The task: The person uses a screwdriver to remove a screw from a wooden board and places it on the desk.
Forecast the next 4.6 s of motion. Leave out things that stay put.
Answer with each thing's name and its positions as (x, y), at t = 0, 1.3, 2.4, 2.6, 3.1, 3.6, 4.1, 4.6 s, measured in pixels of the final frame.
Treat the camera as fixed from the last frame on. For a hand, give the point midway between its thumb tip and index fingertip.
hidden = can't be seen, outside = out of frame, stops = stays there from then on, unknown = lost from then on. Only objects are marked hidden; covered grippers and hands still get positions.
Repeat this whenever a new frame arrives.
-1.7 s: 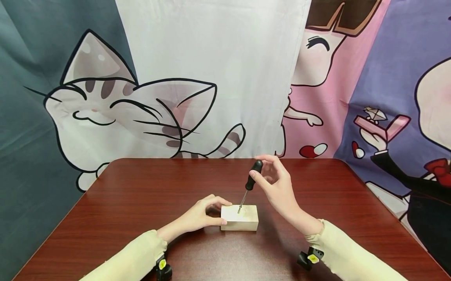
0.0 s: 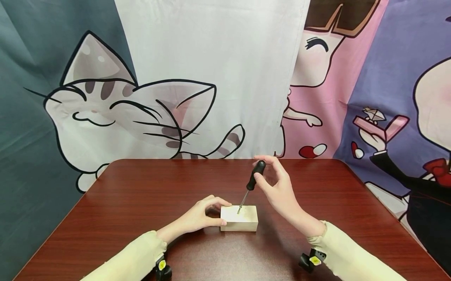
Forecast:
black-handled screwdriver: (252, 183) (253, 182) (253, 183) (254, 184) (257, 181) (268, 181) (279, 188) (284, 197)
right hand: (254, 167) (257, 165) (257, 166) (258, 169) (263, 167) (275, 176) (287, 187) (292, 199)

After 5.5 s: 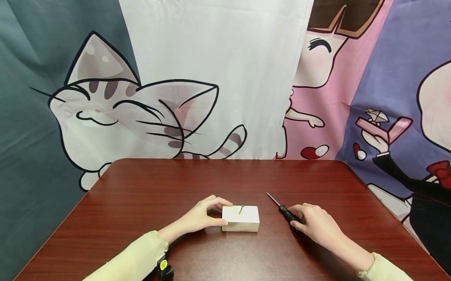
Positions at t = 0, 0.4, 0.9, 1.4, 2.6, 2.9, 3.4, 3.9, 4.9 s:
small metal screw: (241, 210) (241, 210) (241, 210) (241, 210) (242, 209) (242, 210) (241, 208) (240, 205) (206, 198)
left hand: (230, 216) (230, 216) (230, 216) (230, 216) (243, 212) (242, 212) (242, 211) (241, 207) (204, 202)

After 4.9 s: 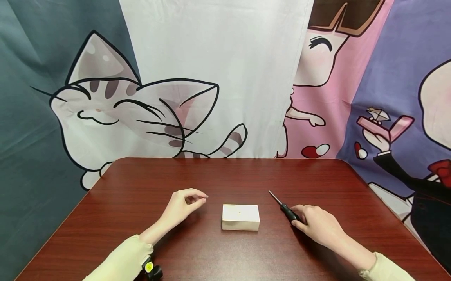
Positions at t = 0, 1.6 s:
small metal screw: (206, 197) (187, 205)
left hand: (205, 201) (185, 207)

